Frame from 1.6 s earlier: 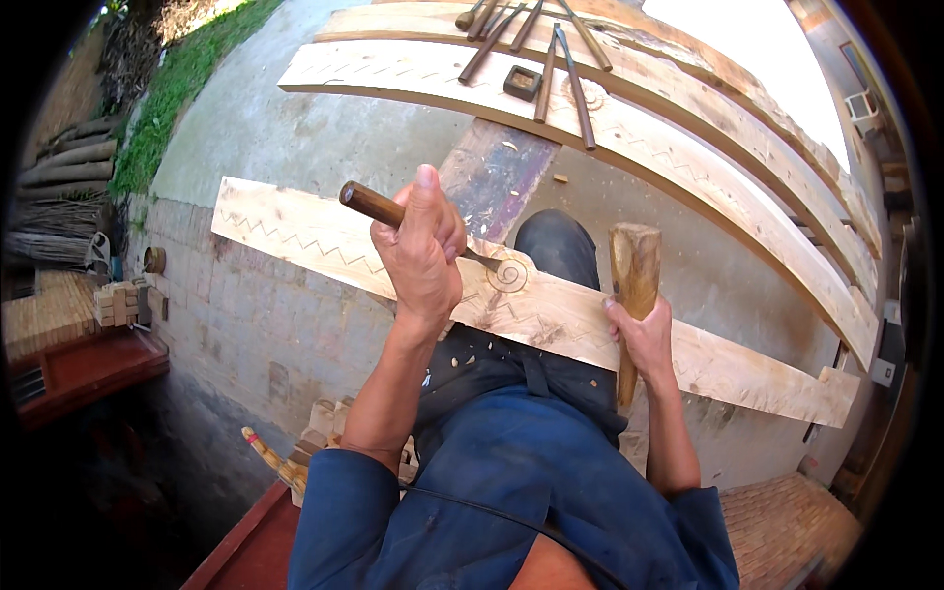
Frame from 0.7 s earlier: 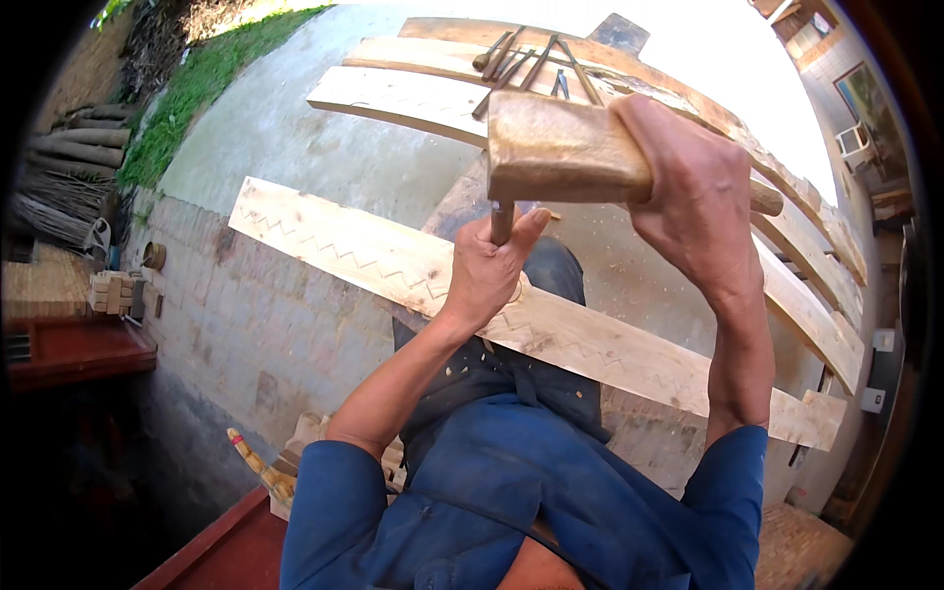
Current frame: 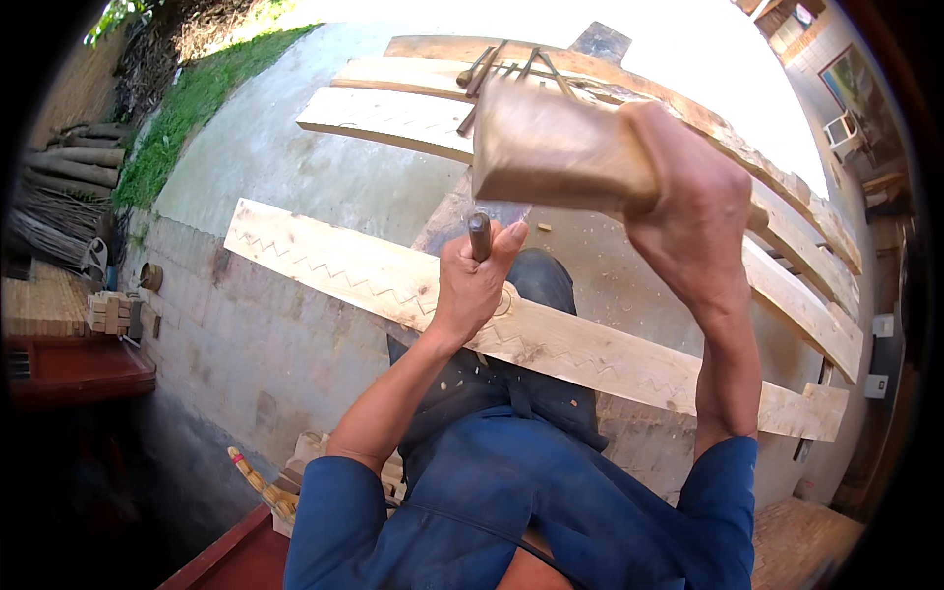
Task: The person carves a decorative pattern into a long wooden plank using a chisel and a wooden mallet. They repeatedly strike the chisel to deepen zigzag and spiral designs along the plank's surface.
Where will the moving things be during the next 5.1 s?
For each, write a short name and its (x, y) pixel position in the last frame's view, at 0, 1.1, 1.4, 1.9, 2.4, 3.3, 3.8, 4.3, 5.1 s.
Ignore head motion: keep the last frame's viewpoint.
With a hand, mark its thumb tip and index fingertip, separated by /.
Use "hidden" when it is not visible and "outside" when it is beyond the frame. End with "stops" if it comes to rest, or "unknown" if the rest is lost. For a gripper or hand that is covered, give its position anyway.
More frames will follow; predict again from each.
wooden-handled chisel: (481, 243) (561, 344) (542, 356) (586, 331) (590, 331) (584, 328) (587, 334) (585, 348) (591, 333)
wooden mallet: (605, 162) (639, 345) (643, 346) (666, 364) (680, 374) (673, 387) (676, 383) (693, 411) (680, 397)
left hand: (518, 222)/(499, 262) (581, 360)/(590, 333) (578, 373)/(581, 342) (620, 354)/(619, 330) (620, 354)/(618, 330) (619, 349)/(615, 327) (619, 358)/(620, 330) (610, 371)/(605, 349) (621, 356)/(621, 330)
right hand: (618, 171)/(622, 133) (617, 347)/(621, 348) (619, 346)/(625, 340) (658, 352)/(658, 346) (679, 357)/(680, 354) (660, 382)/(669, 380) (656, 377)/(665, 372) (686, 391)/(690, 391) (661, 390)/(668, 389)

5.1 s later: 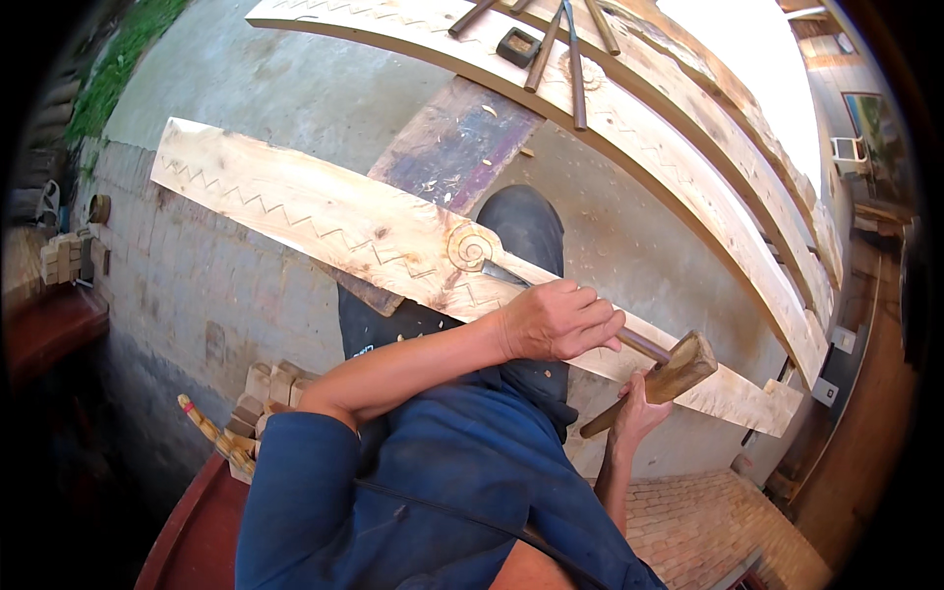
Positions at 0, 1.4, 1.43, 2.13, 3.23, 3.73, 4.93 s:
wooden-handled chisel: (580, 310) (587, 247) (589, 246) (434, 273) (455, 371) (355, 323) (354, 307)
wooden mallet: (656, 383) (698, 294) (699, 294) (651, 318) (636, 314) (628, 295) (268, 324)
left hand: (610, 343)/(616, 316) (632, 258)/(626, 234) (632, 259)/(627, 234) (466, 276)/(472, 248) (473, 327)/(465, 304) (388, 297)/(385, 282) (404, 284)/(407, 270)
right hand: (638, 371)/(645, 371) (687, 295)/(695, 292) (683, 295)/(691, 293) (627, 317)/(636, 314) (612, 311)/(622, 312) (597, 298)/(612, 289) (248, 340)/(218, 336)

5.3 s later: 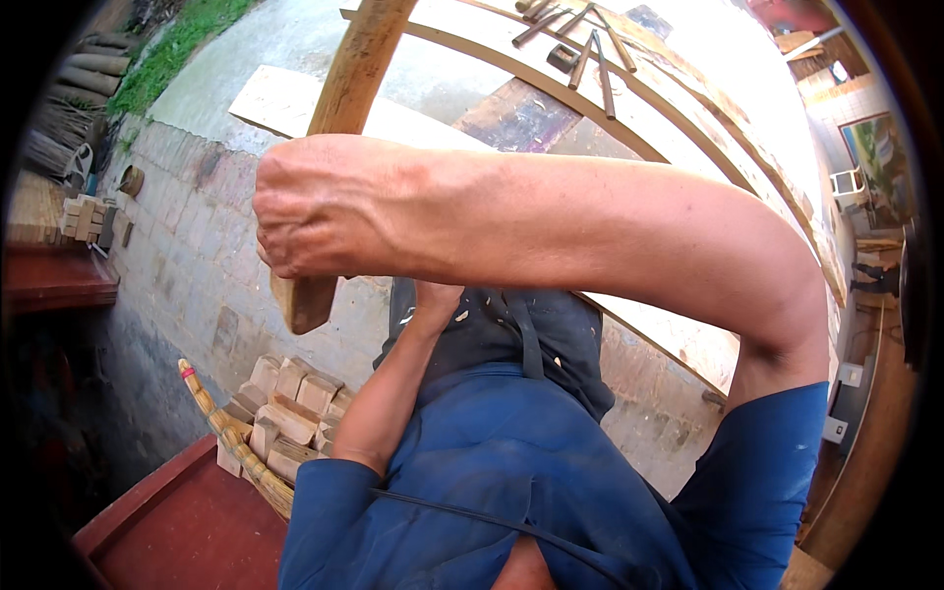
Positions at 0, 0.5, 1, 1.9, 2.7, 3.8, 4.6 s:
wooden-handled chisel: hidden hidden hidden (400, 223) (400, 194) (489, 296) (489, 293)
wooden mallet: (332, 162) (338, 184) (354, 227) (392, 132) (322, 114) (641, 246) (571, 379)
left hand: (472, 254)/(444, 223) (477, 265)/(455, 237) (492, 275)/(476, 249) (469, 209)/(469, 202) (469, 188)/(469, 175) (536, 279)/(519, 248) (532, 264)/(524, 235)
right hand: (304, 252)/(286, 236) (308, 274)/(292, 259) (319, 297)/(304, 291) (352, 163)/(340, 157) (302, 152)/(285, 149) (666, 210)/(620, 227) (559, 387)/(556, 352)

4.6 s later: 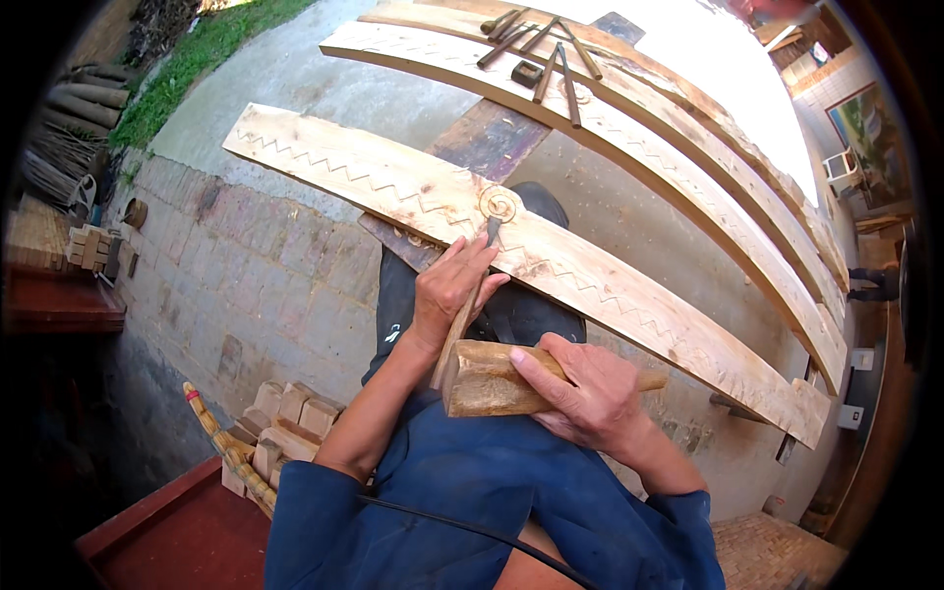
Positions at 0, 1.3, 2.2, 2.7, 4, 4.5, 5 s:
wooden-handled chisel: (465, 305) (468, 294) (529, 305) (532, 305) (533, 298) (467, 305) (473, 306)
wooden mallet: (538, 381) (510, 440) (579, 428) (583, 413) (593, 423) (566, 409) (550, 415)
left hand: (505, 275)/(494, 247) (498, 252)/(495, 244) (560, 285)/(530, 251) (560, 284)/(529, 257) (552, 260)/(525, 251) (503, 270)/(498, 262) (510, 282)/(504, 268)
right hand: (531, 390)/(516, 352) (472, 434)/(397, 441) (562, 426)/(597, 393) (592, 396)/(598, 388) (584, 402)/(604, 382) (553, 408)/(579, 373) (540, 416)/(558, 377)

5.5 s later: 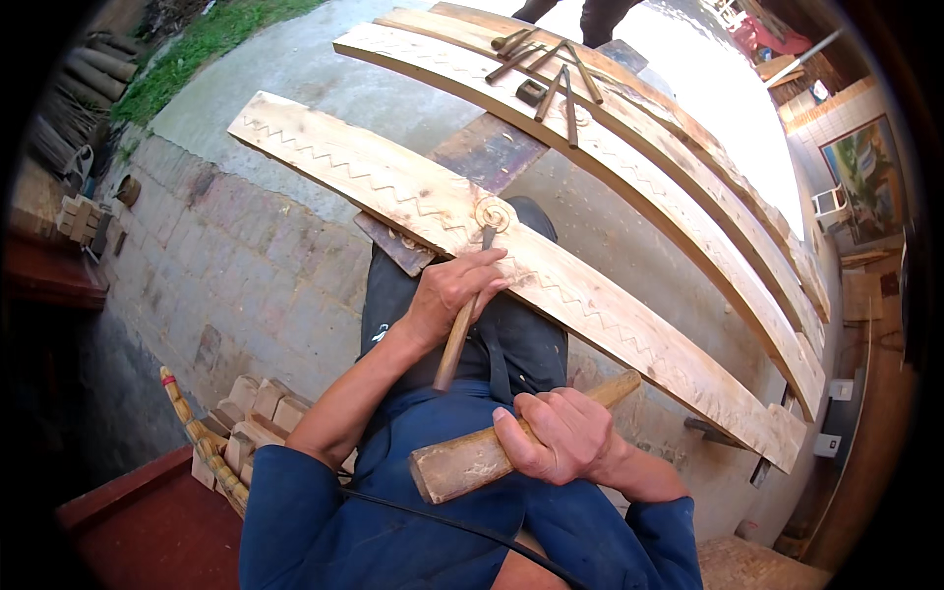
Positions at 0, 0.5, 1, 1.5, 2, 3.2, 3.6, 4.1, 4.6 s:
wooden-handled chisel: (466, 310) (478, 305) (466, 312) (472, 309) (441, 226) (422, 153) (410, 59) (515, 36) (545, 44)
wooden mallet: (516, 441) (523, 435) (514, 426) (519, 423) (550, 376) (630, 326) (625, 324) (617, 314) (615, 318)
left hand: (501, 282)/(497, 275) (508, 271)/(504, 267) (502, 282)/(499, 278) (505, 275)/(501, 274) (459, 167)/(444, 167) (431, 173)/(423, 146) (421, 41)/(428, 67) (536, 41)/(527, 41) (554, 59)/(544, 62)
right hand: (507, 425)/(501, 413) (519, 412)/(505, 404) (513, 408)/(499, 395) (508, 410)/(496, 395) (542, 387)/(557, 338) (612, 325)/(626, 312) (604, 324)/(619, 315) (597, 320)/(619, 309) (596, 324)/(619, 310)

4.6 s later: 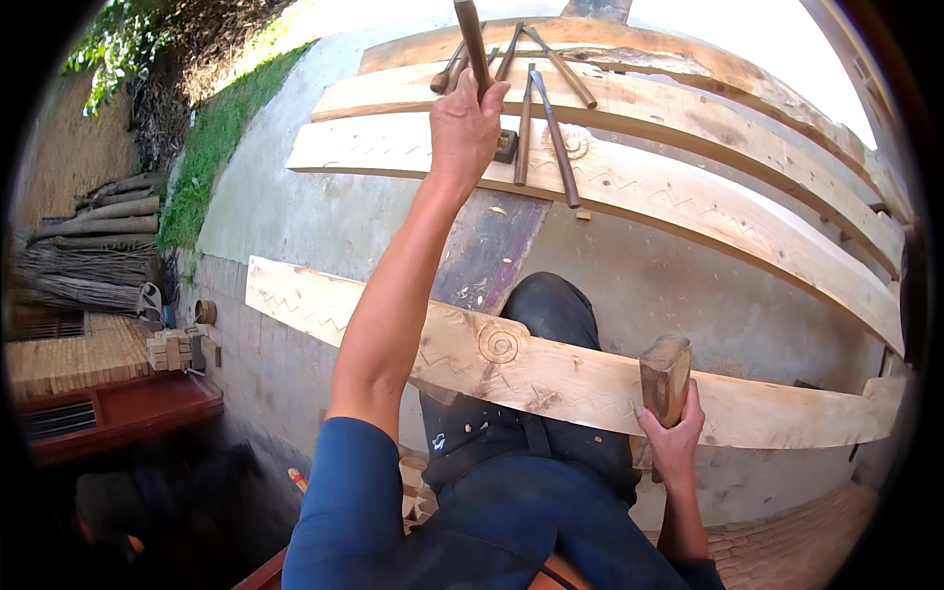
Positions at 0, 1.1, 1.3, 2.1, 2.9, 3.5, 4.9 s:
wooden-handled chisel: (479, 71) (399, 322) (401, 323) (427, 323) (435, 328) (434, 335) (392, 369)
wooden mallet: (664, 395) (605, 352) (598, 350) (514, 323) (459, 327) (462, 335) (619, 323)
left hand: (501, 87)/(492, 93) (456, 333)/(455, 325) (457, 334)/(457, 327) (474, 337)/(468, 330) (478, 345)/(463, 323) (454, 305)/(453, 351) (371, 343)/(407, 371)
right hand: (640, 409)/(669, 381) (575, 379)/(577, 306) (564, 383)/(567, 303) (490, 372)/(497, 287) (395, 315)/(343, 288) (392, 304)/(382, 278) (578, 347)/(600, 325)

